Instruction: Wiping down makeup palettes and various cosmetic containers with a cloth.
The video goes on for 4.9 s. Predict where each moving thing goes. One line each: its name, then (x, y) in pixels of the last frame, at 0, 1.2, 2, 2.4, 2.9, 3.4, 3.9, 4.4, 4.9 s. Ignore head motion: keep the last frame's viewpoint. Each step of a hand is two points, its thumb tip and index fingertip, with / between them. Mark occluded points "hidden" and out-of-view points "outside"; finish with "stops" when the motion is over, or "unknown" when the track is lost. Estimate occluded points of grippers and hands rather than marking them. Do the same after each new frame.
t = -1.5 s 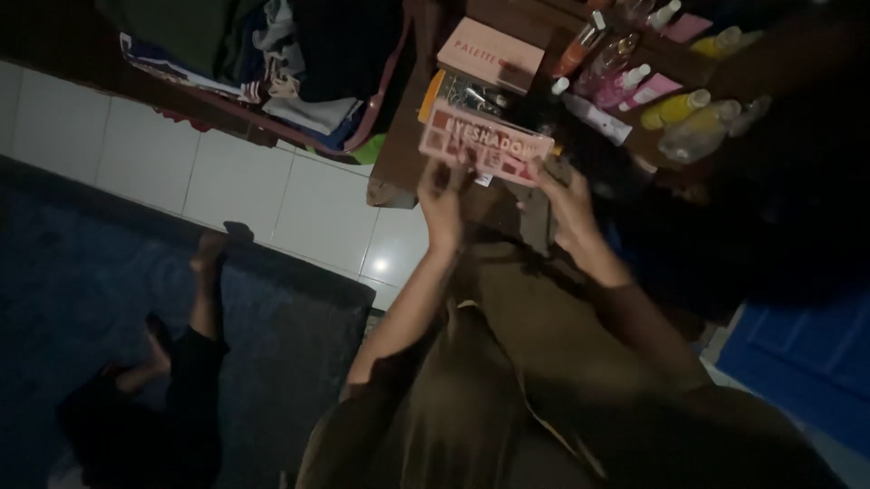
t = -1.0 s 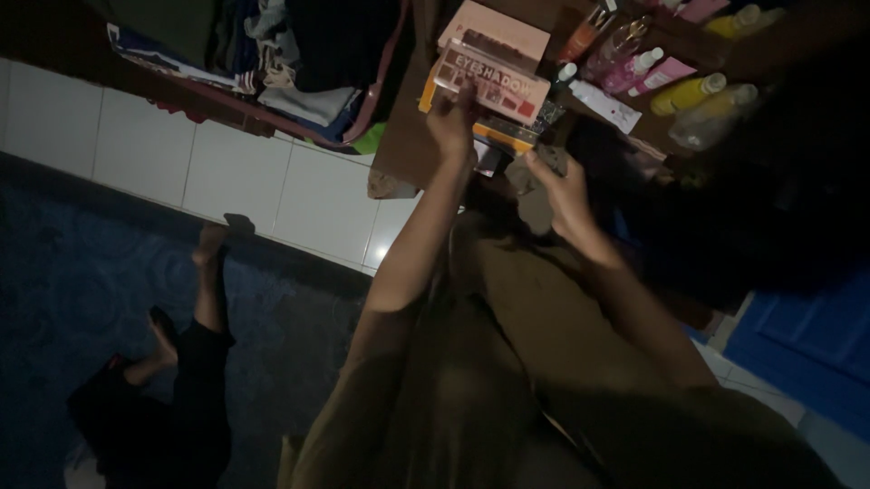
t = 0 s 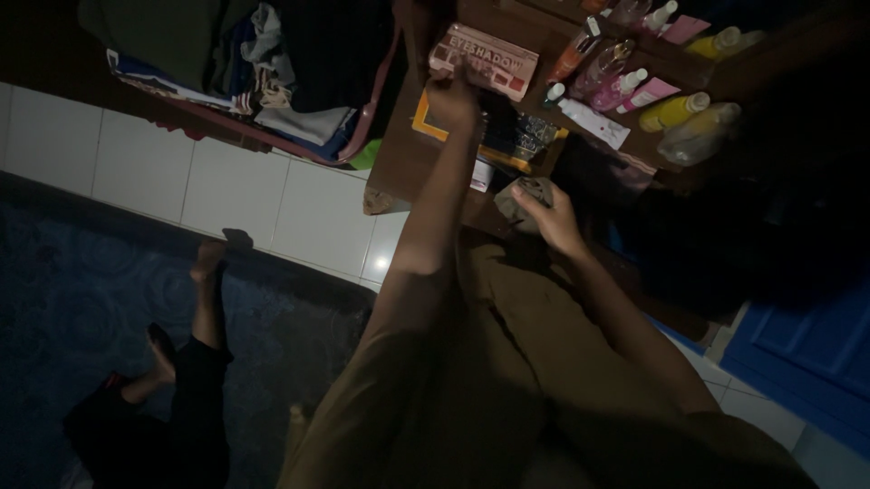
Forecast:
pink eyeshadow palette: (483, 61) (435, 84) stops
gray-brown cloth: (519, 202) (526, 206) (511, 207) (502, 184) (508, 199) (511, 196) (535, 145) (474, 180) (532, 162)
white cosmetic sachet with spout: (480, 175) (463, 168) (451, 159) (458, 195) (454, 198) (464, 201) (487, 180) (485, 184) (484, 188)
left hand: (460, 59)/(449, 73) (452, 167)/(416, 163) (446, 153)/(440, 147) (479, 186)/(480, 171) (477, 189)/(479, 182) (486, 190)/(485, 186) (488, 199)/(495, 147) (420, 160)/(491, 130) (478, 195)/(505, 155)
right hand: (518, 190)/(517, 189) (544, 172)/(525, 181) (537, 173)/(519, 166) (484, 177)/(494, 150) (492, 181)/(503, 158) (502, 185)/(507, 151) (518, 144)/(519, 124) (461, 217)/(460, 181) (525, 161)/(537, 121)

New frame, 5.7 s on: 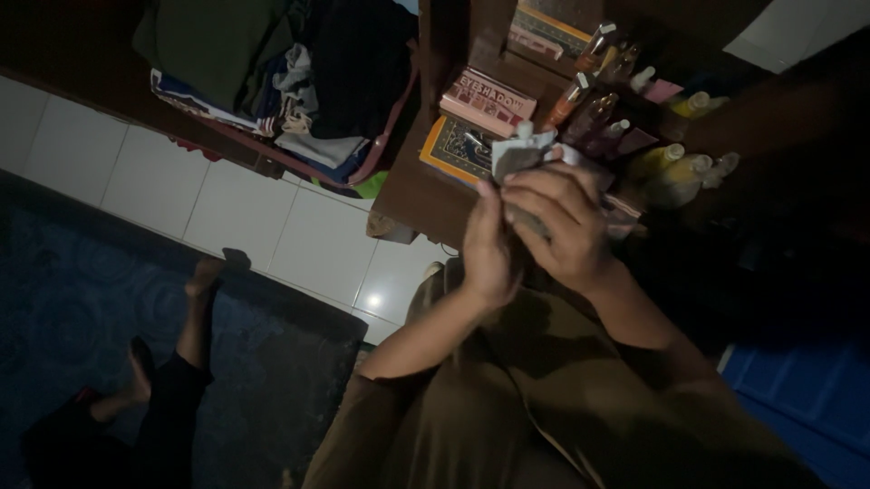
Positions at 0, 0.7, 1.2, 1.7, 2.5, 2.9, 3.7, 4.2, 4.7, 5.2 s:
gray-brown cloth: (519, 170) (507, 180) (508, 177) (514, 177) (517, 167) (499, 199) (502, 167) (502, 174) (504, 181) (491, 192)
white cosmetic sachet with spout: (521, 152) (498, 153) (486, 152) (491, 170) (488, 151) (486, 152) (469, 186) (480, 218) (489, 222) (487, 179)
left hand: (479, 216)/(510, 225) (469, 176)/(507, 150) (463, 179)/(500, 161) (487, 201)/(514, 178) (470, 174)/(499, 144) (449, 157)/(481, 141) (436, 175)/(504, 161) (458, 182)/(544, 115) (470, 158)/(540, 97) (460, 142)/(512, 89)
right hand: (510, 210)/(508, 190) (506, 231)/(497, 200) (509, 224)/(503, 190) (513, 212)/(503, 178) (511, 215)/(506, 181) (499, 241)/(487, 213) (494, 222)/(493, 184) (500, 222)/(496, 178) (491, 228)/(490, 189) (482, 238)/(477, 202)

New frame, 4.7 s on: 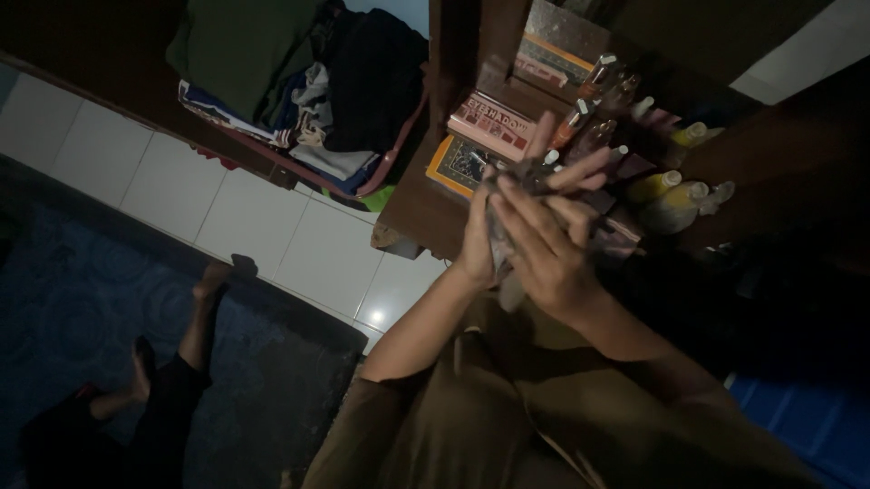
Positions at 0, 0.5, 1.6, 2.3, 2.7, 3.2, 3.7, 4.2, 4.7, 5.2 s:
gray-brown cloth: (514, 193) (500, 203) (491, 188) (502, 178) (508, 188) (477, 213) (480, 214) (489, 213) (489, 293) (544, 278)
white cosmetic sachet with spout: (498, 231) (497, 189) (490, 216) (474, 205) (471, 192) (467, 176) (483, 182) (480, 189) (458, 172) (481, 163)
left hand: (483, 168)/(551, 113) (473, 153)/(524, 106) (461, 200)/(506, 121) (448, 189)/(483, 114) (477, 193)/(514, 135) (425, 142)/(477, 87) (445, 154)/(499, 101) (449, 158)/(502, 105) (412, 145)/(465, 104) (475, 158)/(480, 133)
right hand: (499, 237)/(499, 200) (490, 247)/(487, 212) (487, 235)/(489, 196) (495, 232)/(493, 199) (501, 226)/(499, 186) (478, 265)/(467, 227) (485, 256)/(476, 217) (496, 245)/(491, 204) (486, 270)/(476, 234) (582, 227)/(555, 190)

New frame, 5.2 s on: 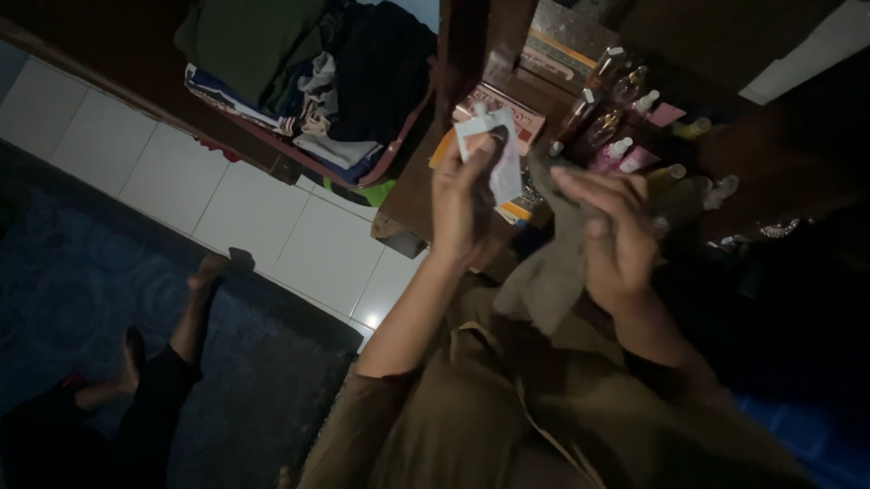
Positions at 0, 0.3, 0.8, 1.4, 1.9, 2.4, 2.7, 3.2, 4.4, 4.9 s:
gray-brown cloth: (551, 265) (542, 170) (534, 210) (562, 186) (572, 189) (517, 202) (544, 205) (523, 226) (537, 264) (538, 265)
white cosmetic sachet with spout: (491, 152) (520, 174) (534, 174) (548, 200) (550, 189) (524, 159) (541, 167) (516, 164) (486, 98) (486, 98)
left hand: (484, 147)/(490, 122) (512, 187)/(534, 165) (502, 195)/(534, 190) (540, 226)/(543, 198) (537, 223)/(542, 191) (492, 177)/(509, 155) (518, 192)/(535, 174) (499, 174)/(511, 168) (489, 126)/(481, 134) (513, 169)/(476, 155)
right hand: (591, 214)/(565, 177) (533, 179)/(546, 166) (526, 212)/(532, 198) (559, 185)/(566, 170) (571, 184)/(585, 168) (515, 217)/(520, 203) (544, 196)/(552, 188) (525, 222)/(527, 210) (539, 247)/(543, 240) (534, 252)/(538, 246)

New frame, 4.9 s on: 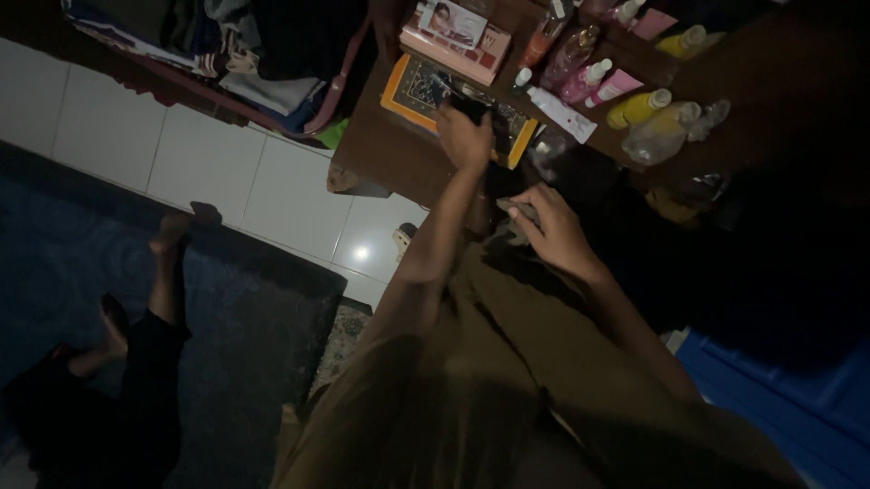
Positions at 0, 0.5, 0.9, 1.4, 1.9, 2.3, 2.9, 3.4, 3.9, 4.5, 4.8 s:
gray-brown cloth: (517, 224) (512, 229) (510, 228) (474, 164) (526, 147) (512, 138) (505, 138) (498, 123) (543, 119) (509, 100) (507, 92)
dark makeup pencil with clear cap: (459, 96) (439, 109) (414, 141) (411, 168) (399, 273) (292, 243) hidden hidden hidden hidden hidden
left hand: (486, 113)/(445, 99) (461, 125)/(436, 106) (449, 138)/(440, 122) (488, 199)/(482, 171) (496, 191)/(494, 151) (482, 182)/(477, 147) (470, 177)/(462, 145) (466, 163)/(464, 142) (482, 144)/(487, 127) (469, 110)/(478, 93) (461, 107)/(469, 90)
right hand: (512, 211)/(516, 203) (508, 215)/(511, 206) (513, 204)/(511, 196) (463, 167)/(475, 123) (523, 123)/(523, 108) (508, 105)/(516, 88) (491, 96)/(499, 85) (464, 113)/(505, 53) (607, 62)/(576, 33) (483, 148)/(494, 89) (477, 157)/(475, 103)

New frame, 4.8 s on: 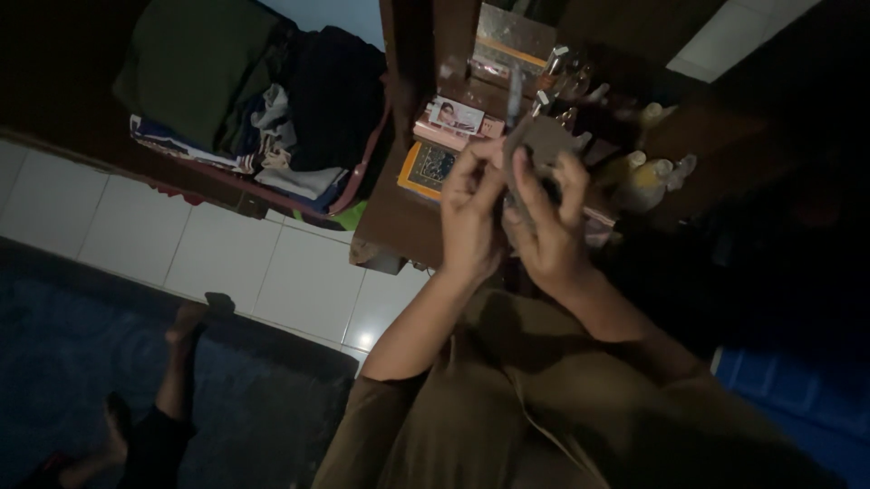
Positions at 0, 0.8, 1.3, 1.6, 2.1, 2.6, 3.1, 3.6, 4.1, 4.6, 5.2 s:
gray-brown cloth: (540, 149) (550, 200) (583, 192) (560, 175) (553, 157) (543, 176) (543, 198) (529, 205) (527, 212) (526, 222) (563, 147)
dark makeup pencil with clear cap: (513, 120) (557, 142) (589, 144) (569, 124) (571, 119) (567, 118) (519, 100) (454, 118) (471, 134) (492, 128) (553, 185)
left hand: (504, 163)/(510, 149) (539, 182)/(539, 163) (551, 210)/(549, 184) (537, 206)/(531, 185) (536, 208)/(531, 184) (526, 208)/(529, 179) (521, 191)/(520, 169) (512, 177)/(505, 163) (503, 173)/(497, 158) (509, 176)/(508, 153) (537, 223)/(547, 184)
right hand: (514, 204)/(517, 159) (543, 181)/(553, 142) (600, 136)/(600, 124) (548, 169)/(560, 151) (549, 159)/(553, 150) (542, 189)/(549, 169) (538, 190)/(541, 169) (529, 193)/(535, 180) (540, 185)/(546, 192) (523, 195)/(534, 197) (570, 133)/(591, 104)

